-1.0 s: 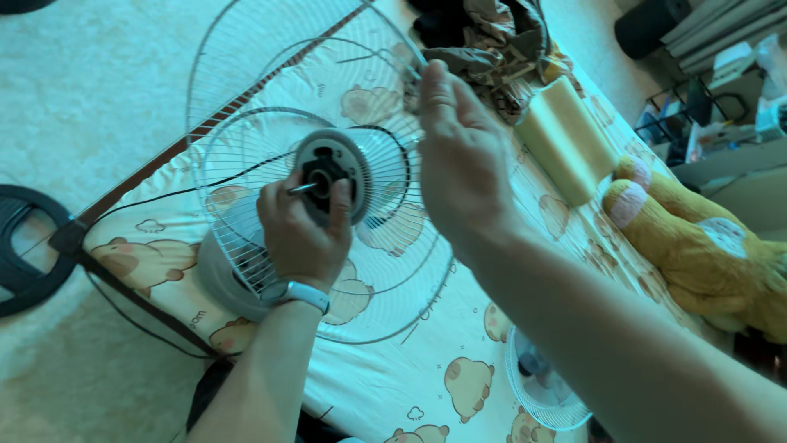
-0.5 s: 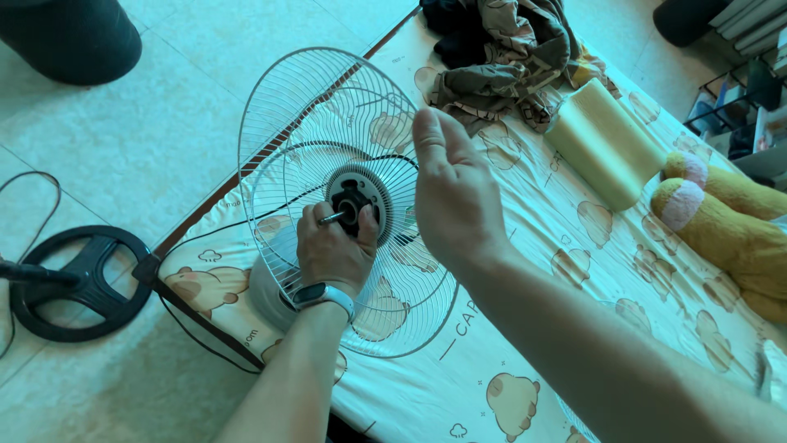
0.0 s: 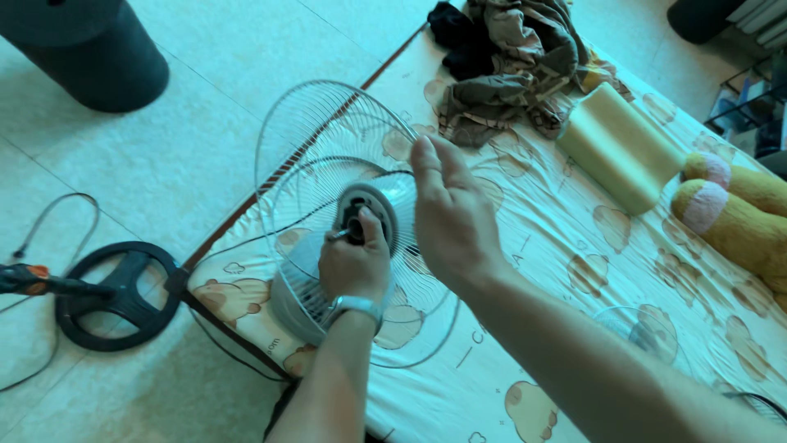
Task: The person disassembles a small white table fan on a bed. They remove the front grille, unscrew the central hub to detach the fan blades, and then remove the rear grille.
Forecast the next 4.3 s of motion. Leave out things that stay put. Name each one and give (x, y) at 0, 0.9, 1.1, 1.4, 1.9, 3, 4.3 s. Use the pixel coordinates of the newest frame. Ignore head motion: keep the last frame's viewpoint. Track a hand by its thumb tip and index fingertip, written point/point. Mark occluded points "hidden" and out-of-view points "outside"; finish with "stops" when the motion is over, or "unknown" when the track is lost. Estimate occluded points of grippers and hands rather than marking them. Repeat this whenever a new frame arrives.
black plastic locking nut: (359, 224) (368, 219) (365, 210) (367, 214) (369, 213) (369, 217) (367, 209)
left hand: (369, 212)/(355, 242) (362, 196)/(359, 245) (352, 191)/(358, 244) (382, 216)/(352, 229) (375, 199)/(349, 196) (351, 209)/(365, 214) (383, 214)/(352, 213)
right hand: (422, 142)/(422, 136) (434, 128)/(432, 124) (435, 125)/(427, 120) (430, 127)/(423, 123) (431, 123)/(422, 117) (429, 123)/(419, 120) (553, 112)/(447, 125)

